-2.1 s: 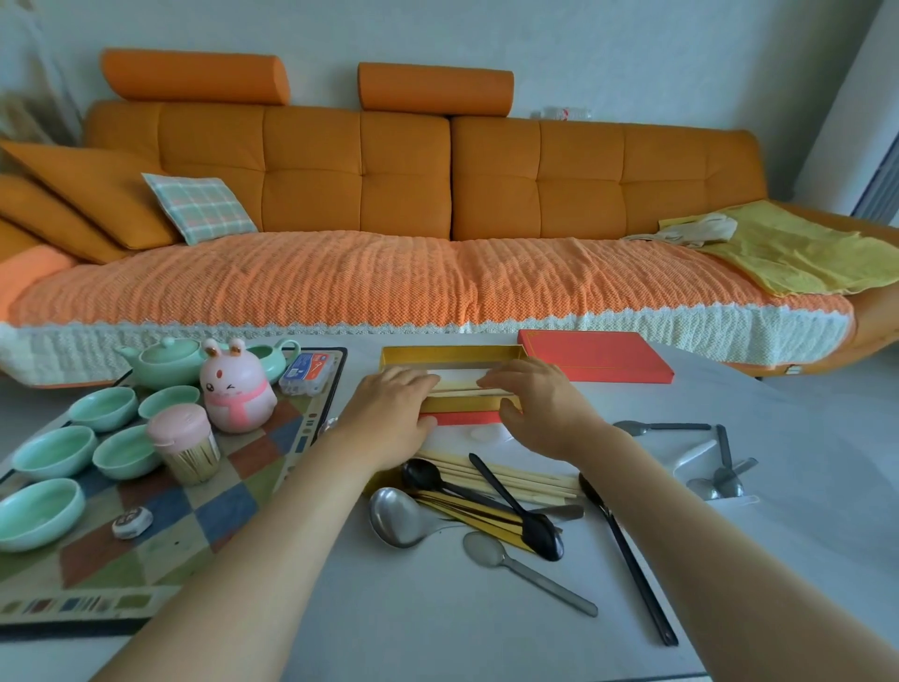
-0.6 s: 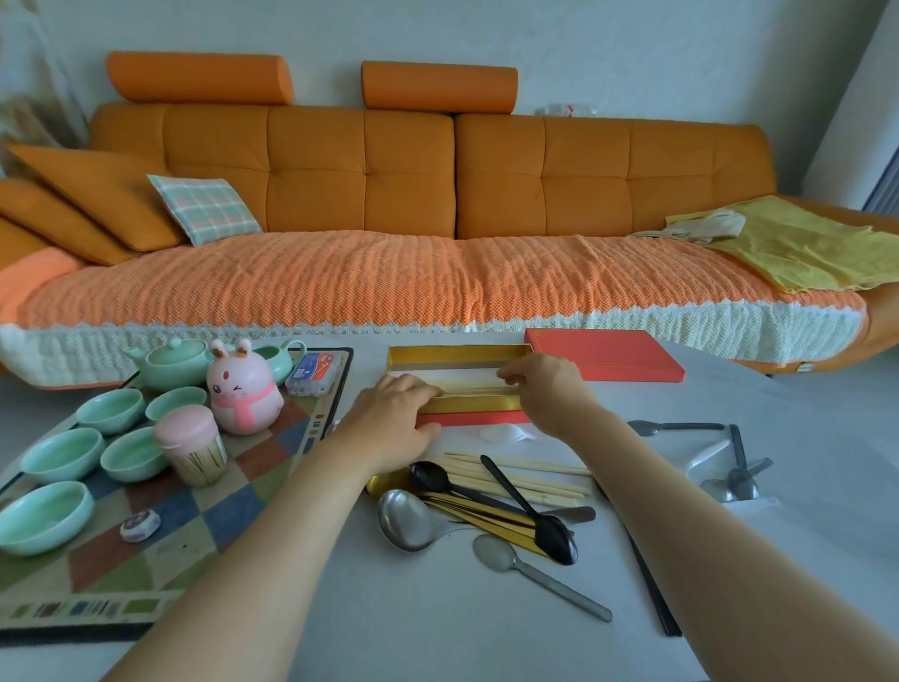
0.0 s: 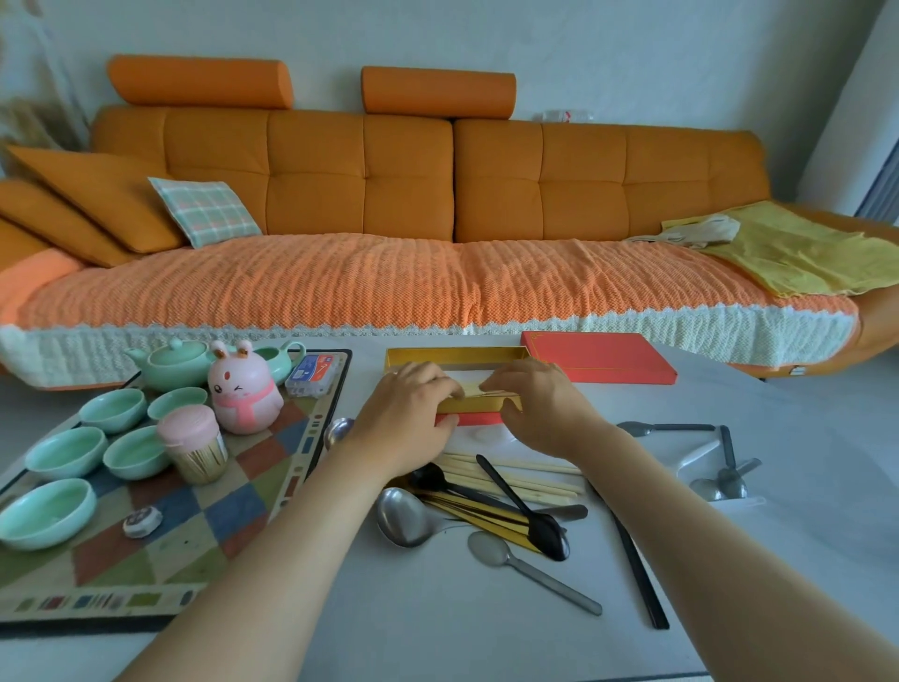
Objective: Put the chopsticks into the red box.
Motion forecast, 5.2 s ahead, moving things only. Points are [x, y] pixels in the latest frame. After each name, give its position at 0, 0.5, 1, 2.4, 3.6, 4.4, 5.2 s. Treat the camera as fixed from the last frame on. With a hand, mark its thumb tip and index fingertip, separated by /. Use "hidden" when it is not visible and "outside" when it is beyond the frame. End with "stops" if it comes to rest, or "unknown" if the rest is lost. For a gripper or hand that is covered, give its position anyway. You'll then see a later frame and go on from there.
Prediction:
wooden chopsticks: [508, 463] [508, 463] [496, 457] [466, 389] [456, 386] hidden hidden
wooden chopsticks: [514, 481] [514, 481] [514, 481] [514, 481] [493, 472] [463, 375] [462, 388]
left hand: [460, 411]/[464, 392] [483, 440]/[490, 439] [481, 441]/[487, 439] [432, 397]/[438, 373] [478, 451]/[482, 450] [422, 388]/[432, 365] [446, 419]/[444, 378]
right hand: [509, 402]/[485, 391] [516, 462]/[514, 455] [514, 458]/[504, 451] [534, 380]/[495, 374] [518, 473]/[516, 465] [519, 372]/[500, 373] [504, 402]/[482, 397]

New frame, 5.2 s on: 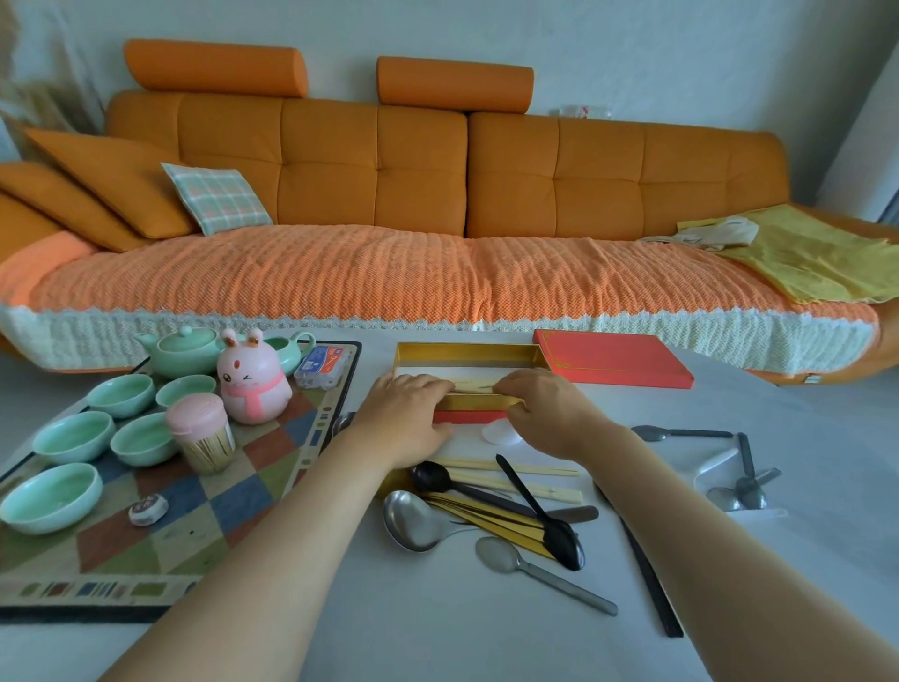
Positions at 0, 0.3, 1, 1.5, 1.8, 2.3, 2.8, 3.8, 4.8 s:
wooden chopsticks: [513, 468] [513, 468] [511, 452] [472, 372] [463, 380] [484, 383] [484, 383] hidden hidden
wooden chopsticks: [514, 489] [514, 489] [514, 489] [514, 489] [514, 489] [514, 489] [514, 489] [484, 371] [463, 381]
left hand: [457, 416]/[456, 374] [464, 409]/[468, 382] [466, 444]/[481, 442] [425, 377]/[434, 347] [436, 402]/[440, 370] [444, 407]/[451, 380] [480, 422]/[485, 415] [436, 378]/[447, 369] [451, 413]/[452, 376]
right hand: [517, 401]/[494, 395] [520, 399]/[496, 401] [525, 438]/[515, 437] [535, 370]/[512, 370] [513, 376]/[488, 373] [489, 396]/[478, 395] [523, 447]/[507, 454] [534, 378]/[516, 378] [504, 399]/[491, 390]

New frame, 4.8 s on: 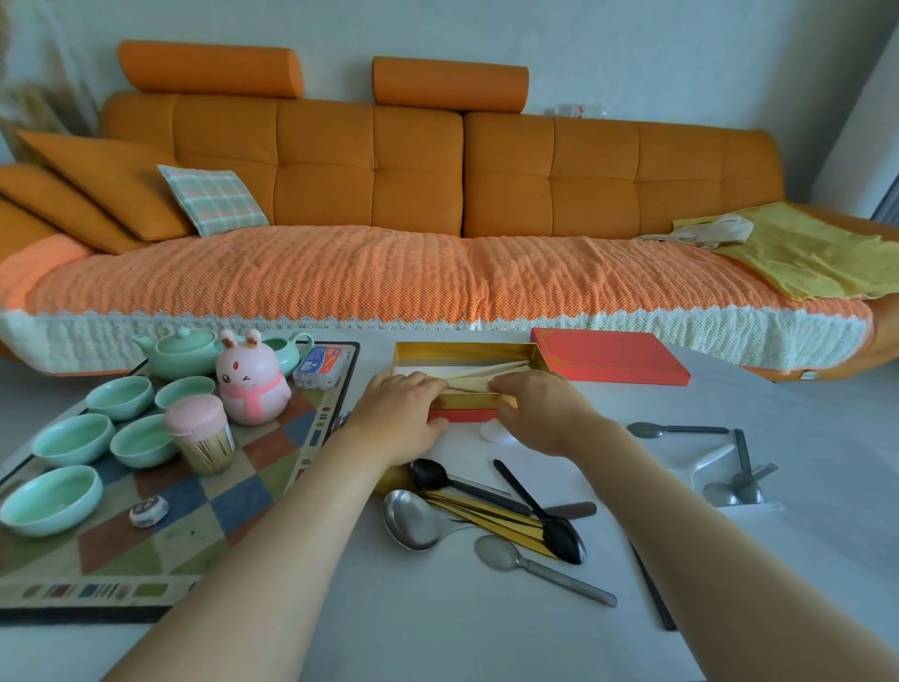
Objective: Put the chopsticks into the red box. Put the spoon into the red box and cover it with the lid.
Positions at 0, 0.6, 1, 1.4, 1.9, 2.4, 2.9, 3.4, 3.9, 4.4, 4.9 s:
black spoon: [462, 487] [462, 487] [473, 480] [480, 463] [461, 445] [464, 381] hidden hidden hidden hidden hidden
small steel spoon: hidden hidden hidden hidden hidden [369, 469] [369, 475] [369, 482] [369, 488] [423, 447] [402, 340]
left hand: [450, 412]/[450, 375] [462, 417]/[467, 410] [465, 466]/[475, 459] [443, 448]/[459, 428] [436, 434]/[453, 423] [422, 385]/[435, 354] [440, 410]/[437, 352] [419, 440]/[435, 434] [402, 457]/[410, 452] [418, 459]/[433, 441] [409, 353]/[410, 346]
right hand: [502, 397]/[489, 389] [505, 402]/[484, 399] [503, 485]/[492, 483] [503, 466]/[494, 455] [482, 444]/[477, 443] [516, 374]/[489, 374] [485, 402]/[459, 382] [451, 473]/[454, 474] [463, 467]/[456, 468] [451, 447]/[425, 429] [434, 381]/[439, 350]

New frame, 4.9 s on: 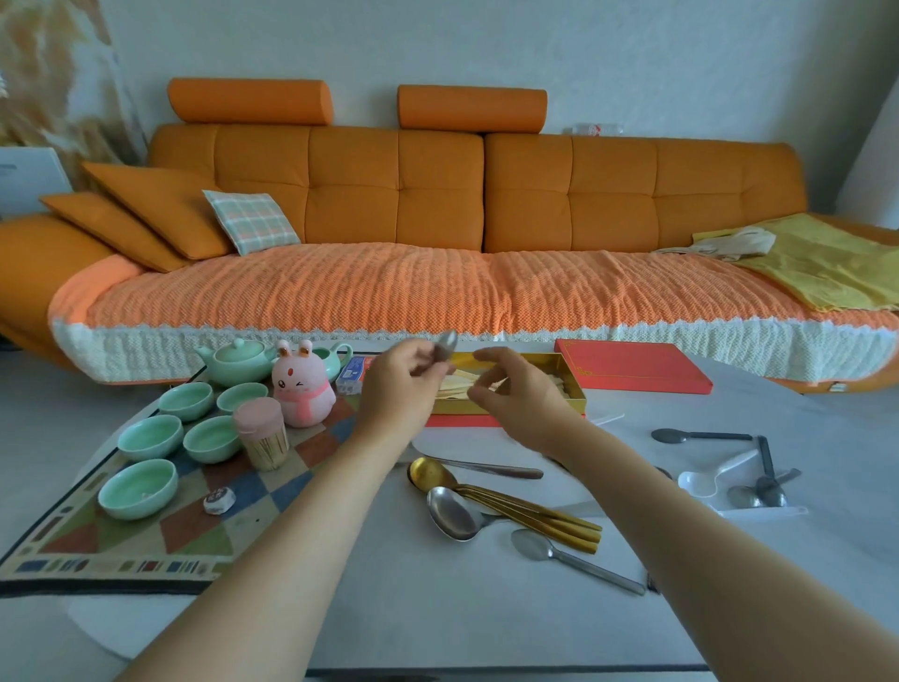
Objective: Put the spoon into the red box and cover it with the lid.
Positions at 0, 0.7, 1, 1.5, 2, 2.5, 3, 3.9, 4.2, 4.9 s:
small steel spoon: [441, 349] [482, 386] [482, 389] [478, 388] [479, 391] [481, 393] [483, 395] hidden hidden hidden
long steel spoon: [466, 464] [466, 464] [466, 464] [466, 464] [466, 464] [466, 464] [460, 466] [477, 364] [485, 389] [484, 394]
left hand: [448, 360]/[448, 354] [473, 387]/[480, 373] [475, 392]/[472, 387] [479, 386]/[470, 399] [484, 392]/[474, 379] [450, 409]/[467, 417] [427, 441]/[446, 442] [443, 368]/[455, 347] [458, 392]/[464, 371] [457, 392]/[466, 373]
right hand: [470, 386]/[474, 358] [512, 382]/[508, 392] [510, 388]/[514, 390] [498, 376]/[487, 379] [497, 373]/[492, 387] [486, 440]/[484, 445] [485, 474]/[491, 461] [537, 362]/[503, 356] [531, 386]/[496, 391] [524, 401]/[489, 384]

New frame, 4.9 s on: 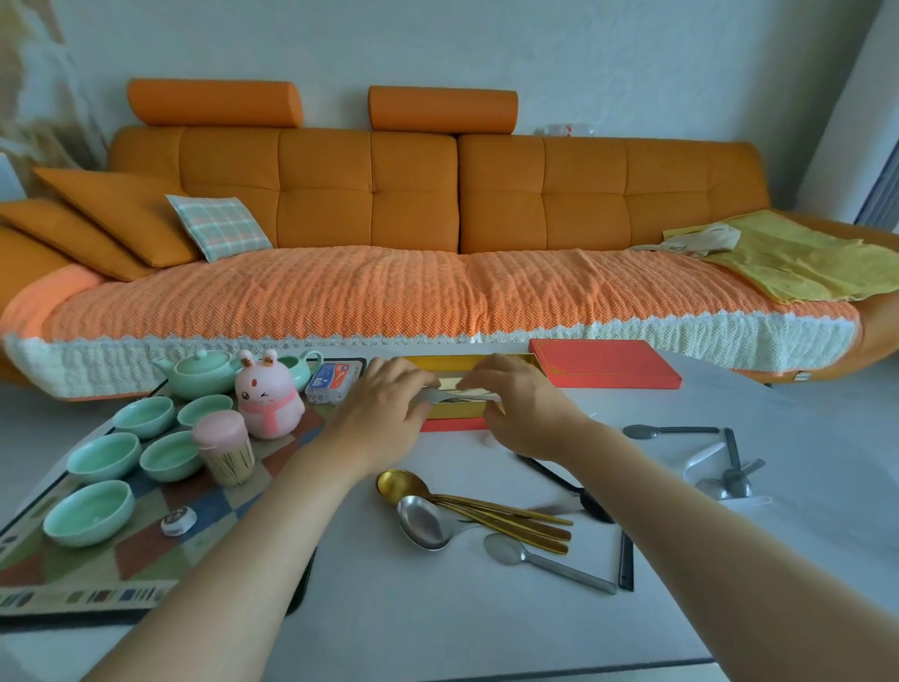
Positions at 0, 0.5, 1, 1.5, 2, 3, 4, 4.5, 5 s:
large steel soup spoon: [457, 525] [451, 525] [455, 502] [452, 481] [443, 380] [449, 401] stops
gold spoon: [472, 502] [472, 502] [478, 489] [457, 460] [472, 457] [472, 457] [439, 390] [453, 374] [461, 392]
gold spoon: [472, 508] [472, 508] [480, 494] [457, 462] [470, 463] stops
gold spoon: [472, 513] [472, 513] [481, 499] [456, 465] stops
left hand: [427, 397]/[437, 377] [419, 549]/[430, 521] [425, 535]/[444, 508] [420, 474]/[432, 465] [398, 373]/[405, 366] [438, 410]/[445, 389] [412, 372]/[416, 376] [433, 385]/[434, 365] [443, 395]/[445, 380]
right hand: [495, 403]/[460, 388] [455, 525]/[449, 513] [471, 495]/[455, 485] [484, 455]/[462, 461] [498, 381]/[473, 375] [487, 405]/[470, 388] [471, 390]/[453, 385] [484, 375]/[465, 376] [475, 390]/[461, 387]

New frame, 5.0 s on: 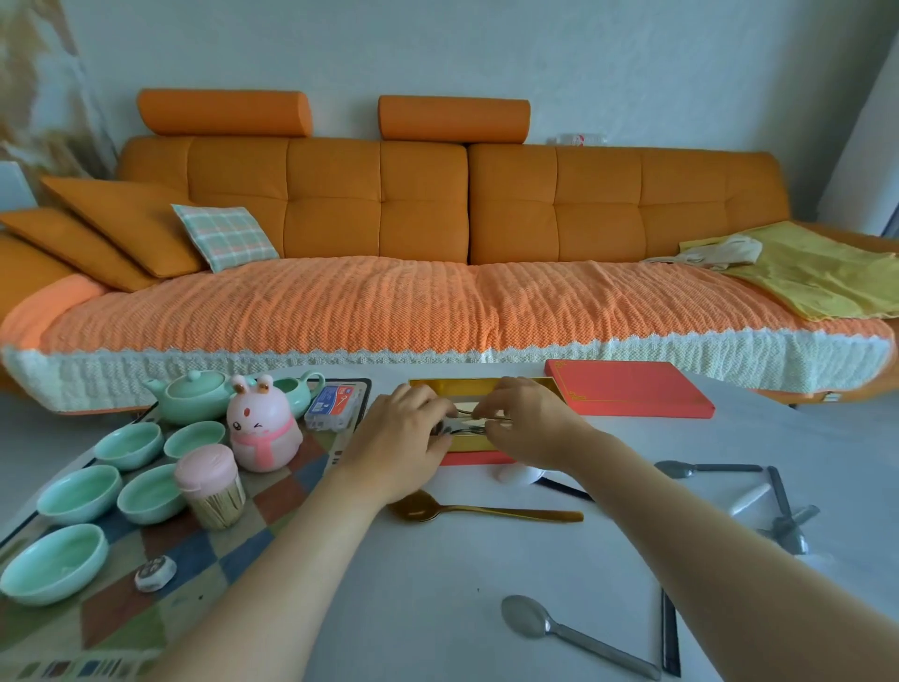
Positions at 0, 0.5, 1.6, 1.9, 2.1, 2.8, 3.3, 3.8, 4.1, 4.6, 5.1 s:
gold spoon: [485, 509] [485, 509] [457, 521] [452, 471] [446, 416] [466, 425] [483, 428] [483, 428] [483, 428] hidden hidden
gold spoon: [485, 510] [485, 510] [485, 510] [485, 510] [485, 510] [485, 510] [485, 510] [462, 525] [455, 533] [466, 424] [471, 423]
left hand: [454, 428]/[456, 410] [456, 456]/[464, 443] [425, 551]/[433, 501] [419, 477]/[434, 469] [414, 409]/[419, 400] [443, 421]/[445, 410] [453, 436]/[449, 407] [444, 531]/[443, 508] [425, 537]/[436, 514] [429, 424]/[430, 396] [448, 426]/[446, 395]
right hand: [489, 421]/[473, 417] [511, 465]/[476, 450] [477, 507]/[475, 515] [478, 466]/[477, 480] [482, 412]/[473, 419] [505, 416]/[484, 422] [500, 428]/[487, 418] [481, 510]/[476, 508] [480, 512]/[475, 514] [500, 430]/[483, 423] [497, 415]/[477, 417]

